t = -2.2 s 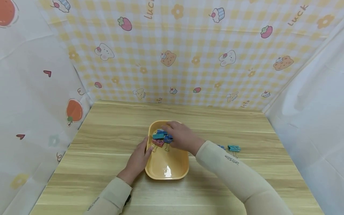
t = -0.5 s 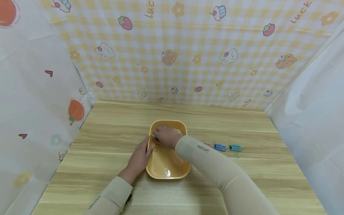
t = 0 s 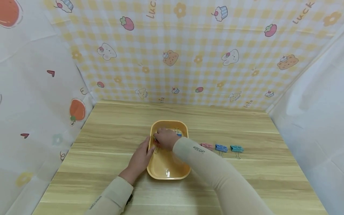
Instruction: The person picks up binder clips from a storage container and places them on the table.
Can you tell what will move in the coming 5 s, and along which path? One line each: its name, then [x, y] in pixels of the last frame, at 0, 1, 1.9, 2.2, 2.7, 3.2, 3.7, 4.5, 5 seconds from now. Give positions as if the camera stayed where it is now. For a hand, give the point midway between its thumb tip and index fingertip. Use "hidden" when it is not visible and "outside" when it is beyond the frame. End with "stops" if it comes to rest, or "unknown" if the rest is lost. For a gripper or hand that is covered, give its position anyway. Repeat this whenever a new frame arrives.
teal binder clip: hidden hidden [156, 137] [156, 137] [156, 136] [160, 135] [164, 131] [184, 128] [200, 126]
right hand: [155, 143] [156, 143] [153, 141] [153, 141] [152, 140] [157, 138] [165, 135] [184, 133] [201, 130]

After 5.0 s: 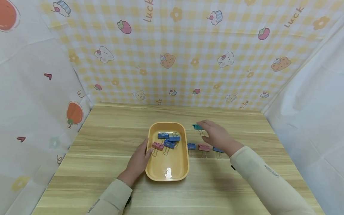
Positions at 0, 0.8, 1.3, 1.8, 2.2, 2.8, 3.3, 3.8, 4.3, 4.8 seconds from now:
teal binder clip: [198, 127] [222, 129] [231, 133] [239, 138] [242, 141] [244, 146] [245, 148] [245, 149] stops
right hand: [198, 131] [221, 132] [231, 136] [238, 142] [239, 144] [246, 150] [246, 151] [246, 152] stops

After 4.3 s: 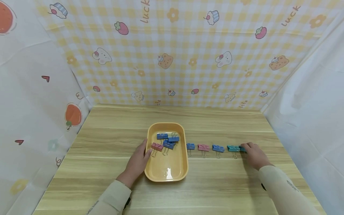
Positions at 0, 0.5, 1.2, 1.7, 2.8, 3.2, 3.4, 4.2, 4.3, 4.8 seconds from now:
right hand: [244, 151] [243, 152] [237, 149] [223, 144] [182, 141] [173, 141] [172, 141] [169, 141] stops

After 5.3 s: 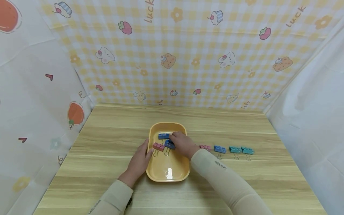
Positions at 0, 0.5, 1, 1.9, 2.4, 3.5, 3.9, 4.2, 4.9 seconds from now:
blue binder clip: [171, 142] [171, 142] [171, 141] [170, 139] [172, 136] [183, 134] [190, 134] [192, 135] [197, 144]
right hand: [170, 142] [169, 143] [168, 143] [168, 141] [170, 140] [181, 138] [187, 138] [190, 139] [196, 149]

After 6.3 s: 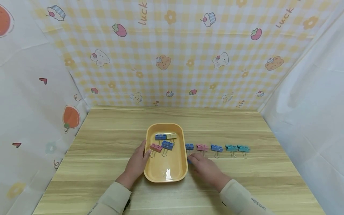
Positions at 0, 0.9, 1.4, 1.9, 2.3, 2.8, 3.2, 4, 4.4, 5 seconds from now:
right hand: [189, 165] [187, 165] [187, 168] [186, 168] [186, 168] [186, 166] [187, 162] [187, 150] [185, 146] [180, 142]

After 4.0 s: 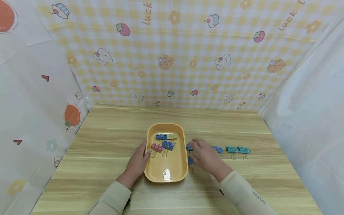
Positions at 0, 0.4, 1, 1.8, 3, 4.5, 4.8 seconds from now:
right hand: [188, 151] [186, 146] [181, 142] [172, 141] [167, 140] stops

